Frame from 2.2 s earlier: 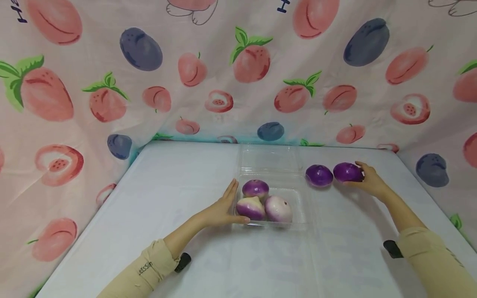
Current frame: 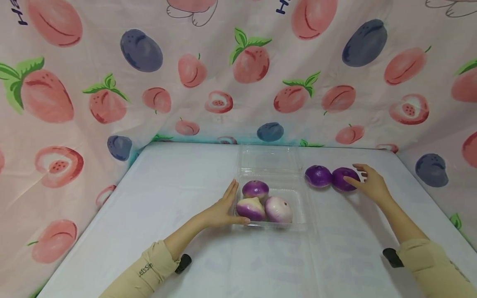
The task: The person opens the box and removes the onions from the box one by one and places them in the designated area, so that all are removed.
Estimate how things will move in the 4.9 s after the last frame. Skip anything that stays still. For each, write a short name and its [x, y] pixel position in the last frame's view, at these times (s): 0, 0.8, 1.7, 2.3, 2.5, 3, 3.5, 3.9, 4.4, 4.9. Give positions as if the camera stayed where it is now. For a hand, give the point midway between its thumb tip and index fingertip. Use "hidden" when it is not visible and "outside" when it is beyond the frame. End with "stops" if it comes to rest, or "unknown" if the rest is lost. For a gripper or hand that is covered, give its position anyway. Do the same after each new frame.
light purple onion: [278, 210] [278, 210] [278, 210] [278, 210] [278, 209] [278, 208] [285, 200] [287, 194] [296, 188] [309, 181]
right hand: [349, 171] [321, 175] [282, 193] [273, 197] [273, 200] [270, 205] [279, 194] [284, 189] [296, 183] [312, 179]

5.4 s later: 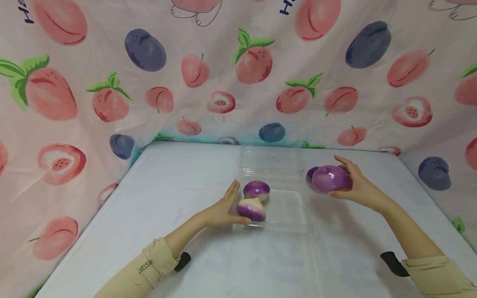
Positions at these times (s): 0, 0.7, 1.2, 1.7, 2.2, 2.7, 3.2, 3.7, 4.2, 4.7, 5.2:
light purple onion: [329, 179] [352, 170] [369, 168] [377, 172] [376, 179] stops
right hand: [332, 175] [356, 168] [370, 168] [380, 169] [382, 178] [377, 180] [376, 179] [375, 175] [369, 162] [338, 158] [303, 166]

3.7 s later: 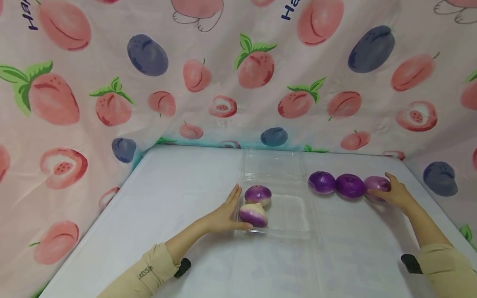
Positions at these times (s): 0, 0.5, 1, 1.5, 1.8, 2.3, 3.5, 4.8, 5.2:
purple and cream onion: [258, 195] [258, 195] [258, 195] [258, 195] [258, 195] [258, 195] [261, 190] [278, 174] [288, 172]
right hand: [379, 180] [373, 167] [341, 163] [305, 171] [287, 179] [271, 188] [261, 189] [286, 172] [294, 173]

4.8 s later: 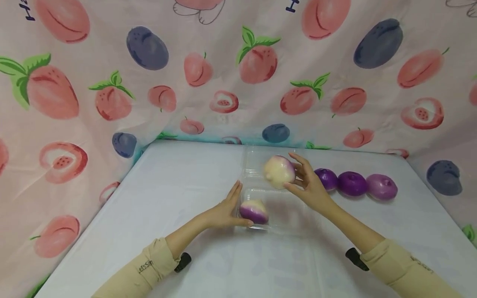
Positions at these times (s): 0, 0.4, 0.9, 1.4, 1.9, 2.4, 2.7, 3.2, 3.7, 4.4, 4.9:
purple and cream onion: [279, 171] [290, 170] [302, 181] [325, 182] [333, 184] [339, 190] [336, 198] [332, 205] stops
right hand: [288, 169] [296, 171] [308, 183] [326, 182] [337, 186] [342, 193] [340, 199] [334, 204] [332, 205] [330, 198] [308, 196]

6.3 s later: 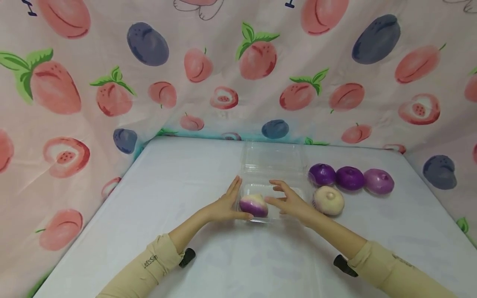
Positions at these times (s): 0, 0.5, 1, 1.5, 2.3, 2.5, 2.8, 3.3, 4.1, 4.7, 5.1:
purple and cream onion: [254, 206] [254, 206] [254, 206] [255, 204] [268, 187] [275, 183] [287, 176] [308, 170] [345, 178] [355, 188] [359, 191]
right hand: [268, 189] [260, 191] [256, 197] [256, 197] [272, 183] [280, 179] [291, 172] [311, 169] [349, 178] [357, 186] [359, 189]

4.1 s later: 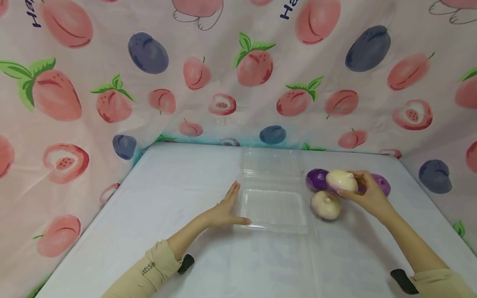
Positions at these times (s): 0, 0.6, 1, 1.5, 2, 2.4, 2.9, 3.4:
purple and cream onion: [341, 182] [352, 192] [356, 194] [355, 203] [355, 205] stops
right hand: [345, 182] [353, 190] [356, 192] [354, 201] stops

